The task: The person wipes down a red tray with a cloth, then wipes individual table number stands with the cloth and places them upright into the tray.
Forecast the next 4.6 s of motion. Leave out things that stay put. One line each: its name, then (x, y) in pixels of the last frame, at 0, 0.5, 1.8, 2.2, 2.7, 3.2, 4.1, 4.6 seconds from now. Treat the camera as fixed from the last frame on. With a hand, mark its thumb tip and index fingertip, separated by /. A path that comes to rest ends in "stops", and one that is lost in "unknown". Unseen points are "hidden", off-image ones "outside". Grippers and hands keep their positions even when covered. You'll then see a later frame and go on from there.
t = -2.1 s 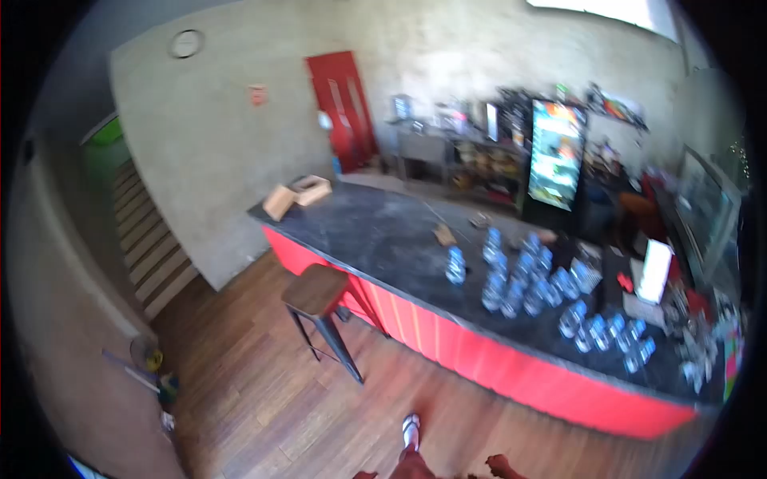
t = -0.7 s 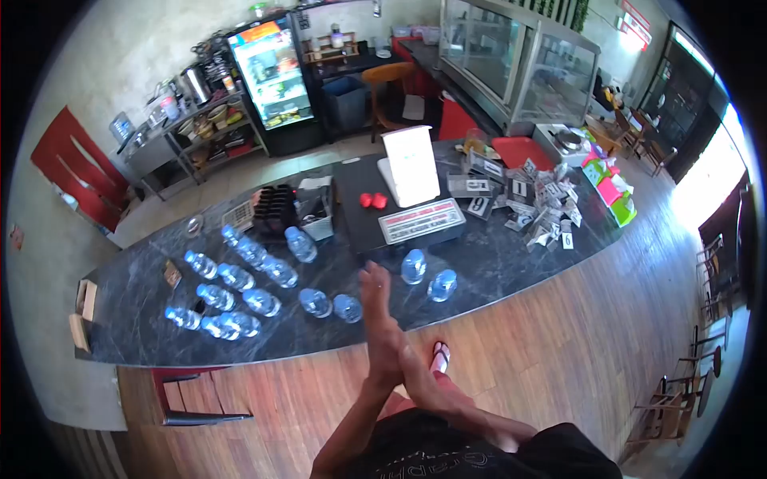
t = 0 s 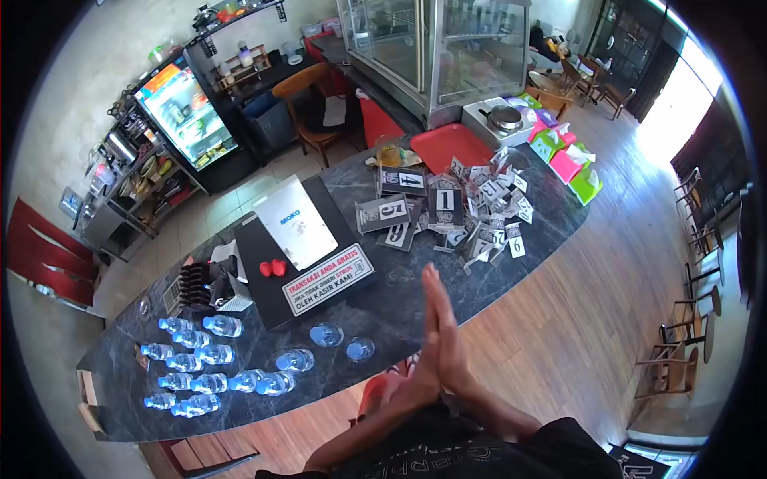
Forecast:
patterned cleaning cloth: (405, 158) (405, 158) (405, 158) (405, 158) (405, 158) (405, 158) (405, 158) (399, 143)
table number stand 1: (445, 204) (445, 204) (445, 204) (445, 204) (435, 203) (435, 213) (451, 175) (451, 175)
pile of small number cards: (491, 213) (491, 213) (491, 213) (486, 201) (499, 206) (507, 214) (508, 223) (508, 223)
left hand: (439, 333)/(434, 295) (440, 282)/(443, 296) (461, 177)/(462, 180) (457, 198)/(460, 199) (465, 183)/(460, 175) (466, 200)/(459, 197) (426, 138)/(411, 135) (395, 146)/(370, 136)
right hand: (441, 318)/(432, 275) (496, 230)/(489, 232) (438, 160)/(431, 151) (465, 175)/(455, 169) (501, 194)/(490, 185) (484, 183)/(478, 179) (400, 157)/(398, 143) (403, 153)/(401, 145)

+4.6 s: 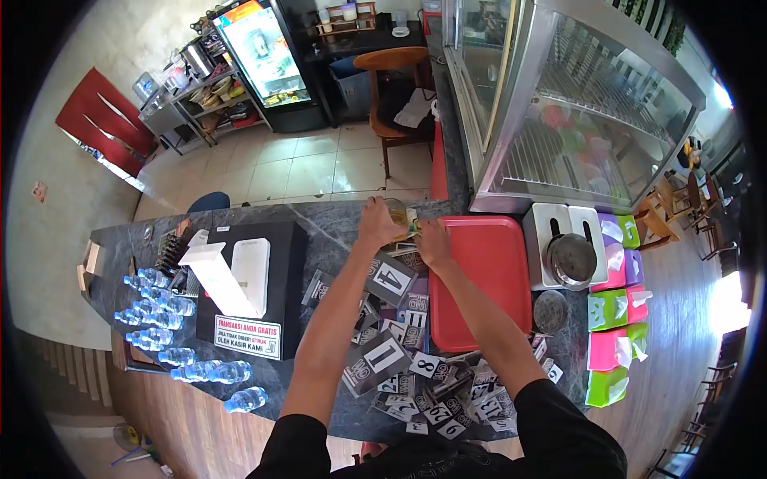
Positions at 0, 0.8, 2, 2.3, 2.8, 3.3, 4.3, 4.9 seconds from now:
patterned cleaning cloth: (411, 228) (493, 247) (506, 246) (457, 250) (515, 242) (503, 241) (461, 251) (418, 204)
glass of amber drink: (393, 218) (358, 228) (382, 216) stops
left hand: (403, 230)/(380, 199) (367, 232)/(341, 206) (435, 246)/(434, 233) (434, 247)/(434, 233) (440, 248)/(430, 236) (441, 245)/(435, 234) (448, 249)/(443, 241) (434, 364)/(438, 349)
right hand: (416, 237)/(420, 225) (506, 256)/(506, 237) (498, 263)/(499, 243) (453, 280)/(449, 259) (506, 257)/(508, 238) (495, 263)/(496, 239) (461, 281)/(456, 257) (426, 188)/(418, 190)

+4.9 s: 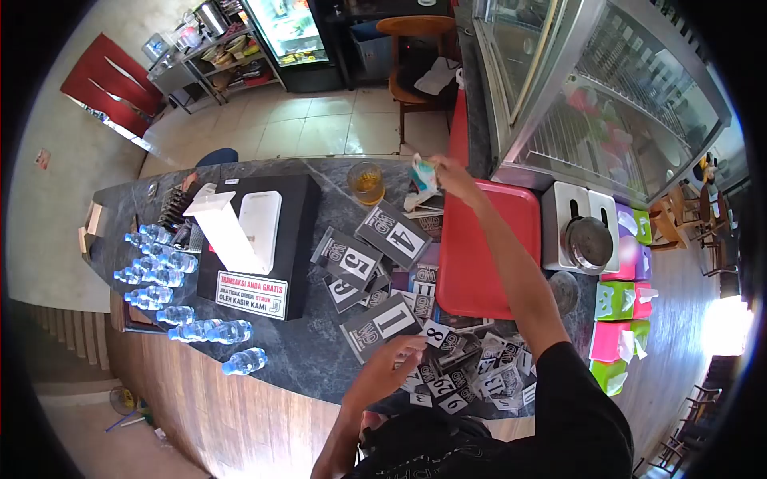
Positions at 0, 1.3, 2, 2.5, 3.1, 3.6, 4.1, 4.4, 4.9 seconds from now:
patterned cleaning cloth: (422, 182) (429, 199) stops
table number stand 4: (394, 235) (413, 222) (518, 239) (487, 196) stops
table number stand 3: hidden hidden (433, 362) (428, 381) (441, 368) (552, 294) (537, 214) (531, 203) (531, 202)
table number stand 2: hidden hidden hidden hidden hidden (488, 290) (440, 304) (434, 308) (441, 286)
left hand: (419, 357)/(425, 342) (384, 294)/(386, 280) (402, 312)/(405, 306) (394, 334)/(397, 329) (408, 322)/(411, 318) (471, 315)/(467, 290) (428, 325)/(429, 324) (427, 335)/(429, 325) (435, 319)/(437, 313)
right hand: (432, 165)/(423, 166) (437, 224)/(438, 212) (543, 250)/(535, 263) (499, 180)/(496, 182) (478, 322)/(462, 288) (520, 298)/(519, 284) (539, 210)/(541, 202) (532, 195)/(536, 187) (536, 204)/(539, 196)

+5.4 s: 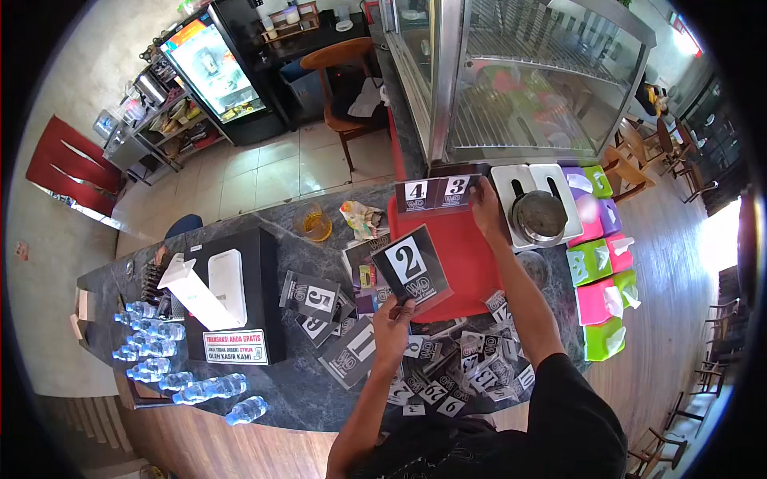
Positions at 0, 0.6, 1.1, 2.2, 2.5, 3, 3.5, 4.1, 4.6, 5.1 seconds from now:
patterned cleaning cloth: (362, 219) (362, 219) (362, 219) (362, 219) (362, 219) (351, 209) (348, 215) (355, 301) (360, 308) (344, 295)
table number stand 4: (416, 195) (416, 195) (416, 195) (407, 181) (388, 161) (356, 304) (342, 305) (341, 293) (351, 291) (344, 292)
table number stand 2: (411, 268) (422, 280) (424, 212) (414, 205) stops
left hand: (410, 302)/(410, 298) (412, 313)/(411, 305) (412, 332)/(416, 323) (392, 344)/(398, 331) (386, 327)/(392, 314) (352, 311)/(355, 298) (305, 312)/(333, 294) (304, 298)/(344, 283) (327, 296)/(351, 288) (301, 306)/(344, 281)
right hand: (473, 188)/(475, 179) (438, 300)/(430, 280) (433, 222)/(430, 212) (416, 172)/(412, 164) (413, 151)/(401, 138) (348, 209)/(341, 198) (364, 219)/(354, 203) (389, 340)/(361, 325) (385, 336)/(361, 313) (365, 313)/(356, 298)

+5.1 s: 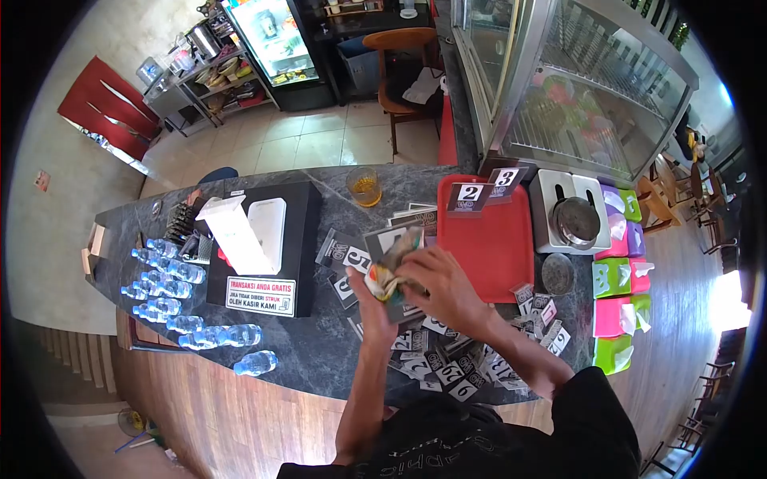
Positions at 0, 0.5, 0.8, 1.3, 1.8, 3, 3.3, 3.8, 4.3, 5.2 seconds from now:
patterned cleaning cloth: (392, 266) (466, 266) (478, 212) (494, 246) (490, 253) (400, 303) (420, 273) (339, 266) (327, 275) (229, 358)
table number stand 4: (393, 263) (385, 267) (406, 194) (458, 181) (467, 188) (469, 172) stops
table number stand 2: (469, 196) (469, 196) (472, 199) (491, 241) (487, 247) (397, 252) (376, 240) (341, 265) (330, 264) (248, 292)
left hand: (347, 270)/(390, 255) (359, 263)/(370, 253) (394, 196)/(391, 195) (452, 178)/(450, 174) (461, 189)/(460, 178) (372, 276)/(404, 276) (355, 267)/(378, 282) (323, 282)/(359, 282) (320, 285)/(355, 288) (240, 320)/(264, 318)
right hand: (410, 285)/(406, 269) (482, 271)/(482, 261) (490, 219)/(492, 207) (507, 250)/(510, 237) (504, 257)/(505, 243) (424, 310)/(411, 295) (444, 283)/(427, 270) (358, 274)/(340, 261) (340, 284)/(337, 263) (250, 365)/(230, 355)

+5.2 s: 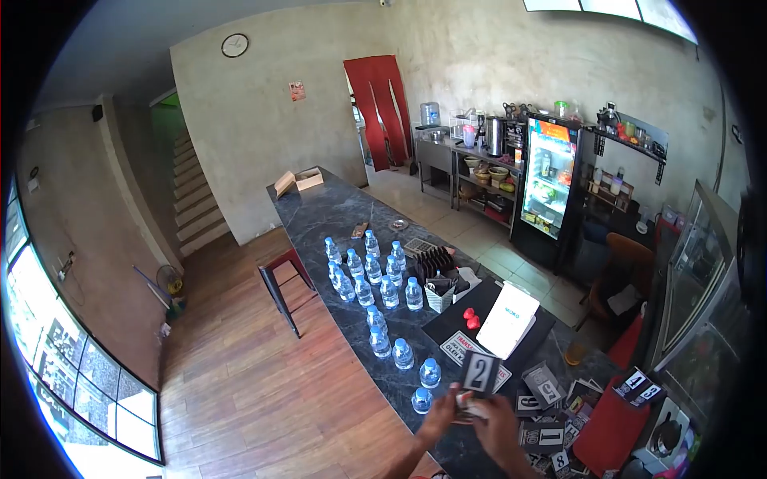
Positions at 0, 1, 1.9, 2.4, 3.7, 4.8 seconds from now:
patterned cleaning cloth: (470, 405) (428, 415) (619, 421) (595, 426) (599, 416) (605, 429)
table number stand 2: (478, 377) (435, 378) (572, 437) (576, 456) (597, 454) (622, 407)
left hand: (454, 389)/(459, 400) (405, 391)/(423, 407) (554, 432)/(568, 438) (566, 437)/(586, 440) outside/(602, 432) (618, 393)/(628, 386)
right hand: (475, 418)/(474, 404) (439, 430)/(433, 414) (614, 433)/(615, 423) (592, 445)/(602, 428) (595, 428)/(602, 420) (597, 444)/(608, 430)

